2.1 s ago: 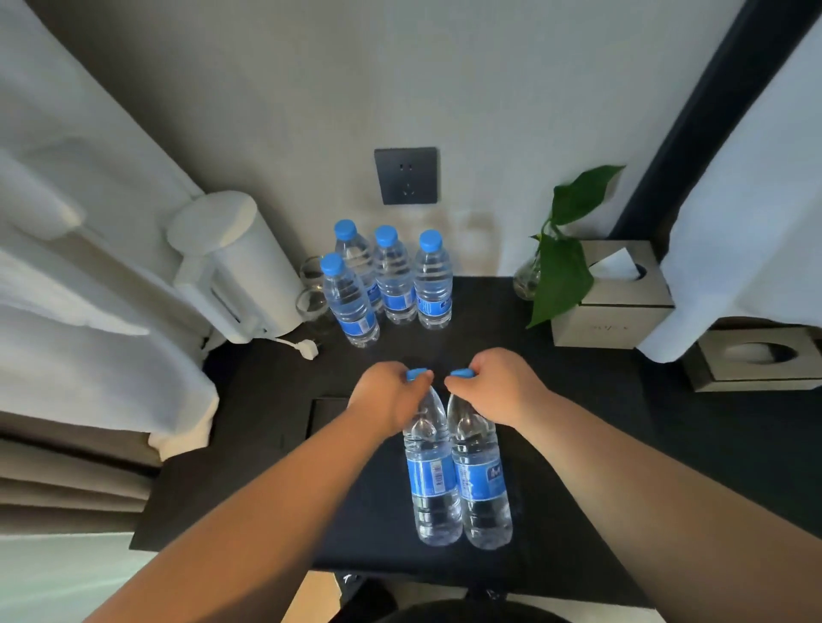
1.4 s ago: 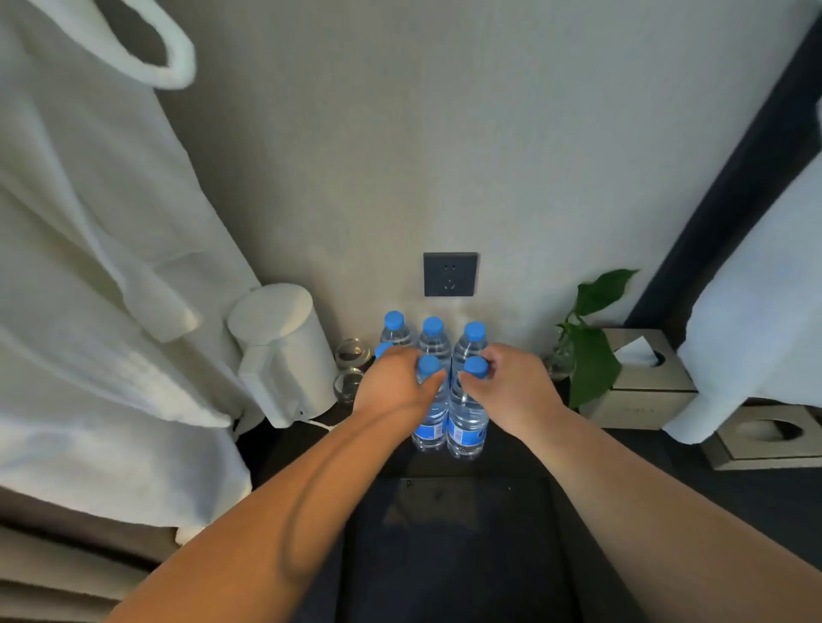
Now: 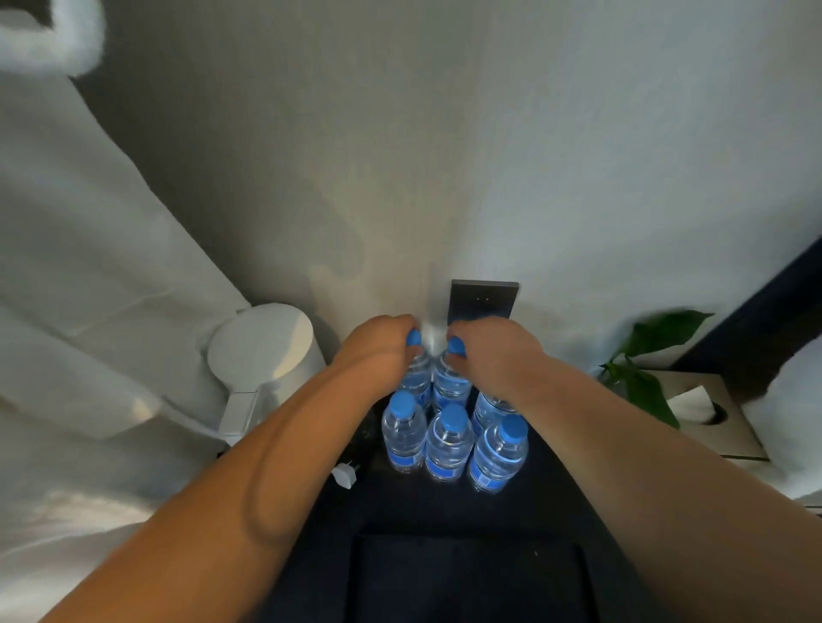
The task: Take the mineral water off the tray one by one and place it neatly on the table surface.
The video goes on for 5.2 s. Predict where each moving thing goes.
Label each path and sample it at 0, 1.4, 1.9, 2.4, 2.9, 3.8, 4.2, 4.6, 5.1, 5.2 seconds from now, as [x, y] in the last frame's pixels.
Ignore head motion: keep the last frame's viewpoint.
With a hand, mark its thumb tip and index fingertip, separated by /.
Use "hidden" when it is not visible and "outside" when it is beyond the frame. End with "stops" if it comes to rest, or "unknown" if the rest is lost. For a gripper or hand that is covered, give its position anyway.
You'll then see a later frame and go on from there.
blue-capped water bottle: [415, 372] [417, 367] [416, 366] [416, 365] [416, 364] [428, 367] [431, 384] stops
blue-capped water bottle: [491, 409] [491, 409] [491, 409] [491, 409] [491, 409] [493, 401] [493, 389] [492, 373] stops
left hand: [416, 344]/[410, 335] [414, 342]/[418, 332] [414, 340]/[417, 333] [416, 338]/[418, 325] [417, 340]/[415, 333] [435, 343]/[426, 316] [452, 344]/[453, 323] stops
right hand: [447, 349]/[453, 339] [446, 341]/[452, 328] [458, 350]/[445, 333] [446, 340]/[460, 328] [458, 341]/[460, 329] [486, 385]/[515, 372] [495, 355]/[505, 348] [499, 339]/[499, 324] [487, 334]/[509, 326] [485, 333]/[510, 326]

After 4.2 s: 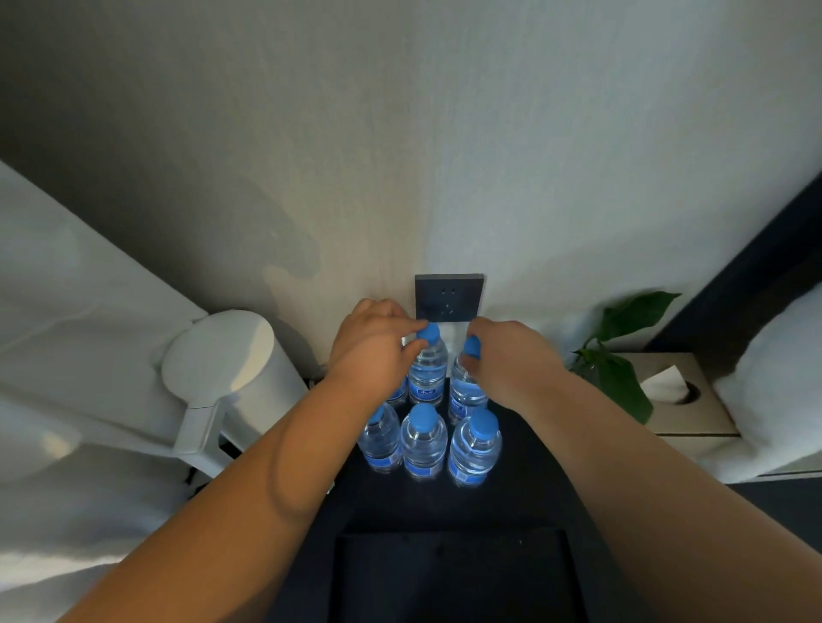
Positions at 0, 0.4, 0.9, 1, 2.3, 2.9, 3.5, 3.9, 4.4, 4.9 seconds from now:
blue-capped water bottle: [466, 383] [464, 367] [465, 367] [464, 367] [465, 367] [466, 368] [465, 369] [472, 346] stops
left hand: [420, 340]/[420, 319] [419, 341]/[417, 324] [420, 339]/[417, 322] [420, 337]/[417, 322] [421, 337]/[418, 321] [429, 333]/[426, 314] [433, 335]/[431, 313] [399, 362]/[394, 368] [382, 413]/[373, 404] [383, 410]/[383, 389]
right hand: [465, 348]/[476, 341] [468, 332]/[469, 316] [456, 328]/[479, 318] [454, 327]/[480, 317] [457, 331]/[481, 326] [461, 335]/[478, 325] [461, 335]/[478, 319] [419, 379]/[435, 369] [409, 417]/[423, 403] [413, 407]/[428, 387]

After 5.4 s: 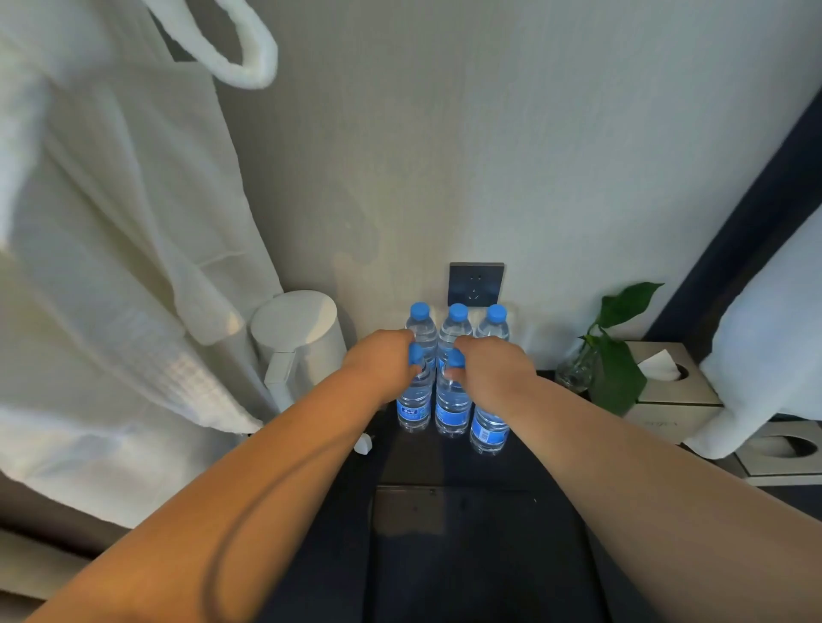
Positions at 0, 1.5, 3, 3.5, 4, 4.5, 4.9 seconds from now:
blue-capped water bottle: [491, 423] [491, 423] [491, 415] [491, 401] [490, 396] [489, 392] [487, 388]
blue-capped water bottle: [415, 393] [419, 387] [432, 400] stops
left hand: [419, 362]/[410, 349] [422, 353]/[417, 350] [452, 357]/[458, 330] [455, 367]/[459, 333] [454, 366]/[458, 333] [456, 370]/[458, 333] [448, 373]/[459, 332]
right hand: [448, 363]/[459, 354] [447, 354]/[463, 352] [477, 371]/[500, 360] [491, 365]/[501, 352] [492, 359]/[504, 351] [495, 356]/[501, 345] [493, 352]/[499, 335]

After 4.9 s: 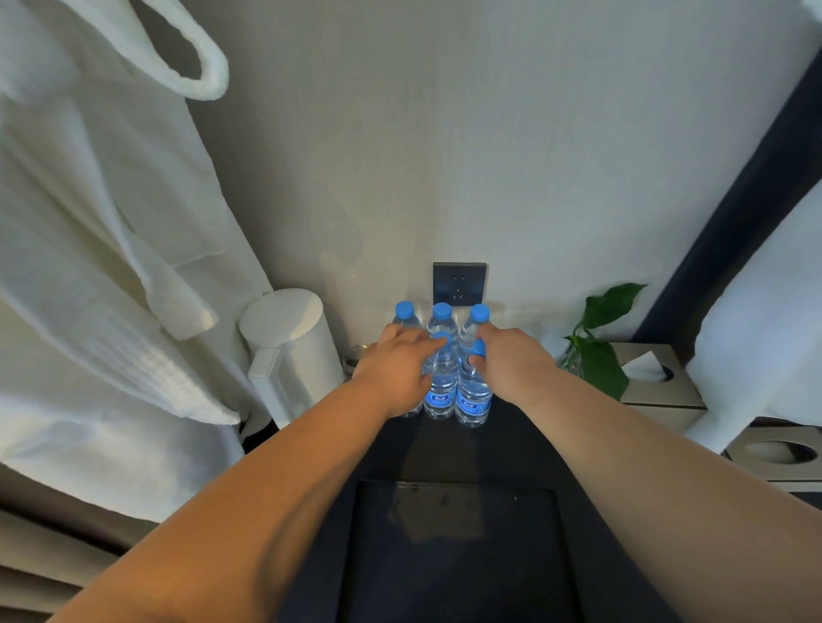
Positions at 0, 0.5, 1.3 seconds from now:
right hand: [473, 351]/[481, 334] [479, 349]/[480, 327] [486, 380]/[489, 331]

